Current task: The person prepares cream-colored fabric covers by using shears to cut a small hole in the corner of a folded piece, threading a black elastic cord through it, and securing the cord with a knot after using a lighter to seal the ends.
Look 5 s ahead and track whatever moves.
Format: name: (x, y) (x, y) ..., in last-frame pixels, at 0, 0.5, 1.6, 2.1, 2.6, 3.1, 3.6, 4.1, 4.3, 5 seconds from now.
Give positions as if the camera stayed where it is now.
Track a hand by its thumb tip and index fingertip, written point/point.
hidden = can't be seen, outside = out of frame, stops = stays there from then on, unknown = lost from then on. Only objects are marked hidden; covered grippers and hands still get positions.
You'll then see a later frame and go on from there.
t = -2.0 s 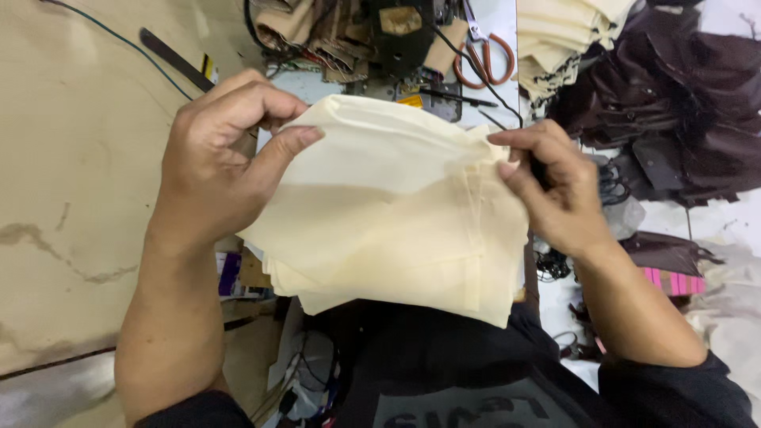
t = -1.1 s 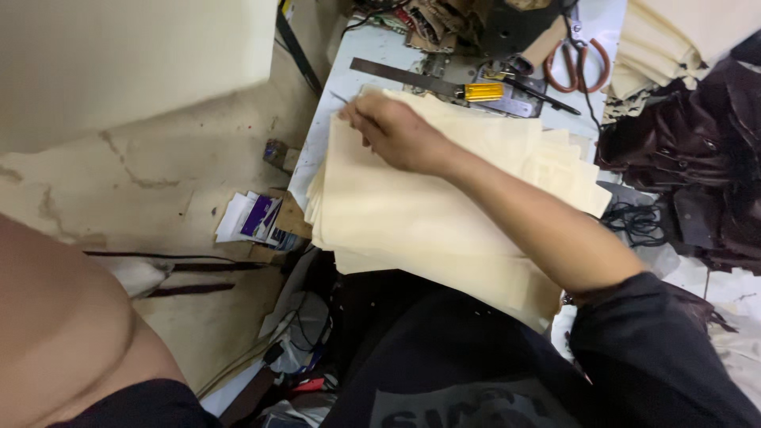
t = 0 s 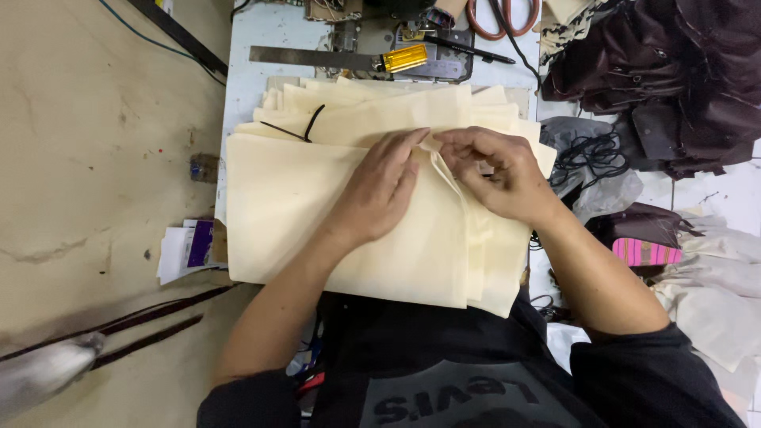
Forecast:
cream fabric cover: (339, 226) (349, 224) (338, 223) (343, 214) (345, 218) (337, 221) (347, 248) (346, 265) (347, 258) (372, 255)
orange-handled shears: (502, 12) (502, 12) (502, 12) (502, 12) (502, 12) outside (502, 198) (512, 189) (532, 286) (520, 283)
left hand: (414, 165)/(429, 131) (428, 183)/(436, 164) (440, 186)/(438, 177) (448, 189)/(447, 182) (452, 192)/(457, 187) (450, 194)/(449, 192) (453, 212)/(452, 208) (435, 203)/(440, 202) (439, 194)/(440, 197) (459, 197)/(463, 200)
right hand: (448, 164)/(439, 140) (447, 169)/(441, 158) unknown

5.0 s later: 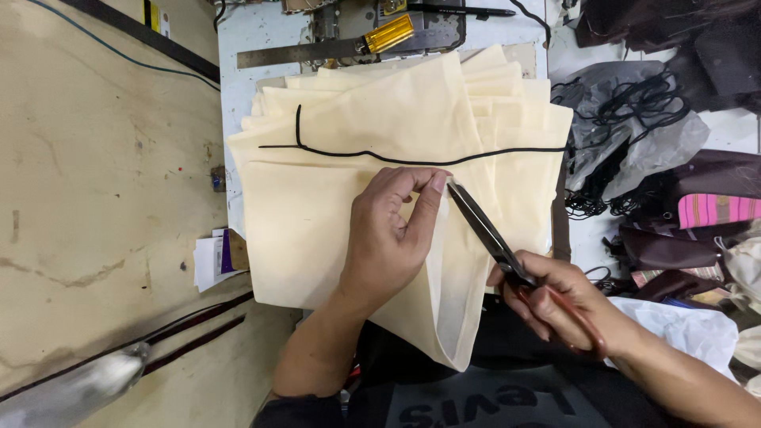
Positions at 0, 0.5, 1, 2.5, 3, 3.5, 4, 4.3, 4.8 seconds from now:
cream fabric cover: (351, 256) (341, 258) (339, 277) (347, 313) (363, 308) (377, 310) (384, 304) (388, 303) (395, 308)
orange-handled shears: (518, 273) (520, 279) (525, 282) (578, 261) (572, 247) (581, 243) (587, 243) (593, 242) (598, 244)
left hand: (439, 182)/(448, 184) (446, 187)/(450, 195) (437, 202)/(438, 208) (432, 232)/(426, 249) (436, 224)/(443, 226) (446, 228)/(453, 226) (453, 227)/(459, 228) (459, 227)/(466, 229) (469, 231)/(474, 234)
right hand: (538, 296)/(488, 289) (529, 305)/(497, 283) (563, 304)/(507, 297) (634, 286)/(582, 271) (581, 270)/(575, 218) (596, 269)/(585, 207) (594, 270)/(587, 209) (598, 272)/(594, 208) (599, 266)/(596, 209)

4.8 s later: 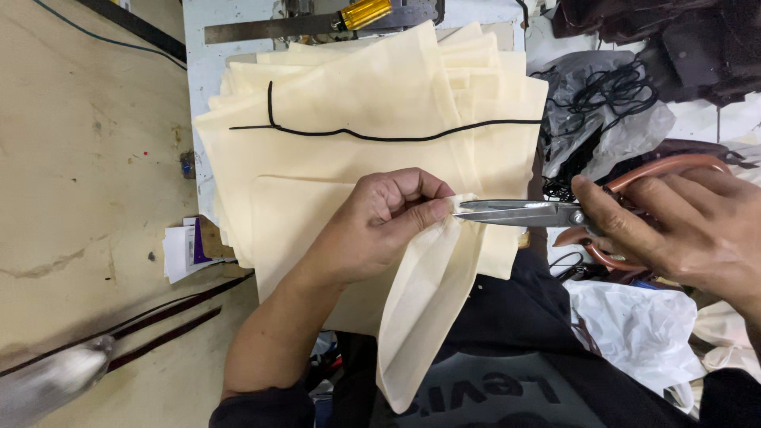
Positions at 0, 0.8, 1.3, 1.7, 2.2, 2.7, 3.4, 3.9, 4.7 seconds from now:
cream fabric cover: (375, 285) (407, 290) (424, 289) (427, 290) (427, 290) (428, 290) (416, 288) (402, 282) (401, 283)
orange-handled shears: (575, 215) (574, 225) (565, 230) (564, 230) (562, 231) (561, 229) (548, 167) (531, 148) (532, 269)
left hand: (449, 205)/(454, 208) (462, 208)/(467, 197) (467, 209)/(470, 192) (471, 206)/(474, 192) (470, 207)/(473, 194) (470, 204)/(475, 197) (446, 203)/(465, 192) (447, 184)/(452, 184) (444, 185)/(456, 177)
right hand: (576, 240)/(574, 182) (558, 258)/(575, 194) (549, 264)/(565, 202) (546, 269)/(566, 205) (558, 261)/(565, 205) (550, 270)/(566, 207) (502, 193)/(514, 171) (483, 174)/(494, 149) (578, 283)/(509, 295)

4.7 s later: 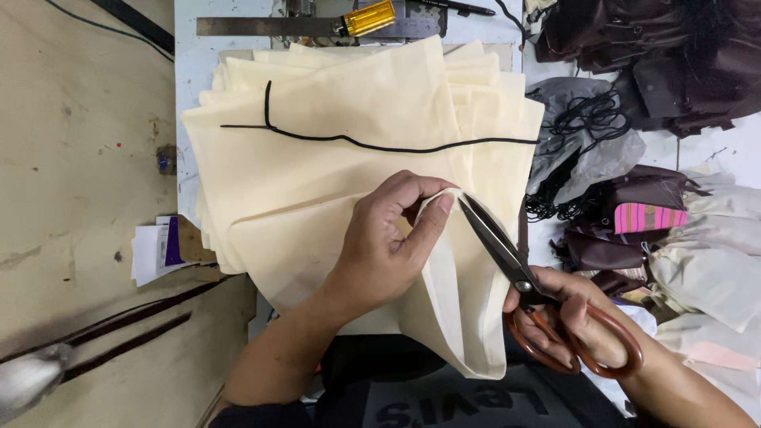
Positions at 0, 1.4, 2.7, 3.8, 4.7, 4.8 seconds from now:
left hand: (446, 200)/(457, 193) (451, 198)/(452, 212) (449, 210)/(450, 222) (447, 216)/(447, 227) stops
right hand: (576, 304)/(502, 312) (535, 318)/(493, 303) (556, 322)/(509, 315) (554, 325)/(497, 313) (559, 322)/(507, 315) (561, 322)/(510, 318)

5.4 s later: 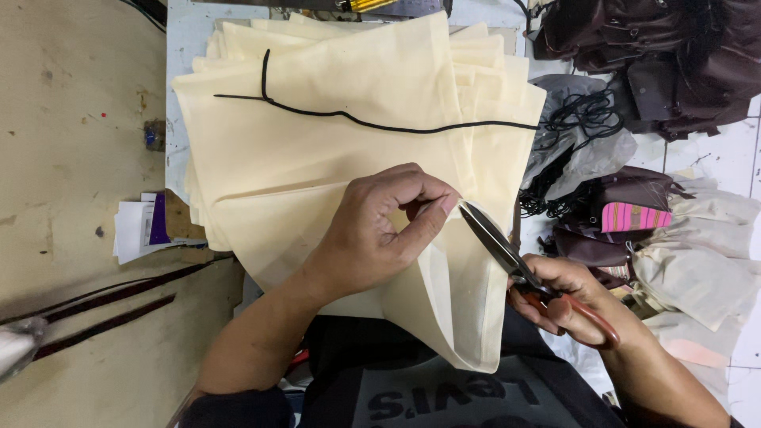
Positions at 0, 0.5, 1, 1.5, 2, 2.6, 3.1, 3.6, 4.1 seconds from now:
orange-handled shears: (527, 281) (532, 278) (534, 279) (533, 278) (531, 277) (530, 272) (541, 271) (548, 271) (536, 274)
left hand: (450, 201)/(449, 216) (454, 201)/(455, 209) (457, 198)/(457, 206) (457, 201)/(458, 207) (457, 198)/(454, 212) (459, 195)/(454, 210) (460, 205)/(459, 213) (447, 198)/(448, 199) (450, 206)/(444, 213)
right hand: (561, 308)/(504, 295) (560, 311)/(509, 289) (561, 312)/(510, 290) (558, 312)/(511, 291) (555, 313)/(510, 290) (549, 312)/(532, 301) (569, 311)/(515, 285) (586, 304)/(514, 281) (577, 308)/(505, 289)

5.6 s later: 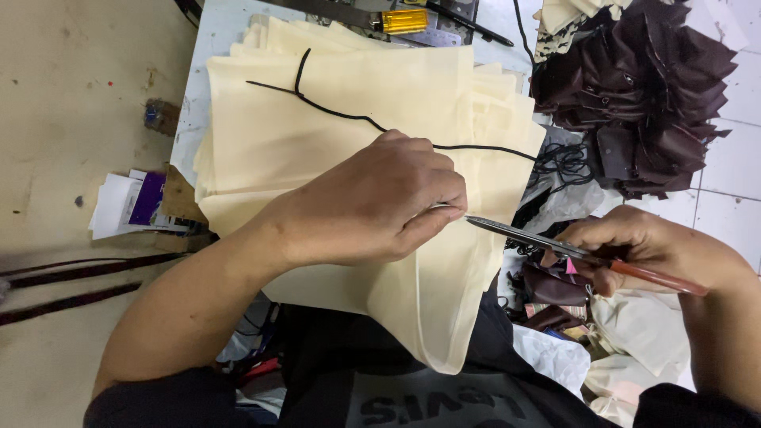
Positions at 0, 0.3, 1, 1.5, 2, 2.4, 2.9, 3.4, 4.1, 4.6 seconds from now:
cream fabric cover: (386, 279) (372, 277) (382, 277) (390, 271) (397, 274) (401, 275) (405, 279) (414, 278) (427, 280) (418, 280)
orange-handled shears: (577, 253) (552, 239) (553, 232) (553, 228) (544, 238) (543, 240) (539, 247) (528, 252) (570, 224) (543, 201)
left hand: (460, 209)/(421, 225) (450, 199)/(447, 210) (451, 205)/(440, 218) (458, 194)/(450, 212) (463, 199)/(464, 205) (460, 203)/(465, 201) (465, 207)/(469, 201) (466, 208)/(467, 198) (470, 207)/(477, 204) (461, 207)/(468, 208)
right hand: (583, 281)/(548, 265) (561, 274)/(542, 226) (550, 247)/(557, 202) (532, 247)/(555, 199) (531, 260)/(545, 210) (516, 263)/(547, 211) (510, 273)/(539, 220) (517, 281)/(533, 229) (532, 253)/(557, 213) (497, 214)/(514, 195)

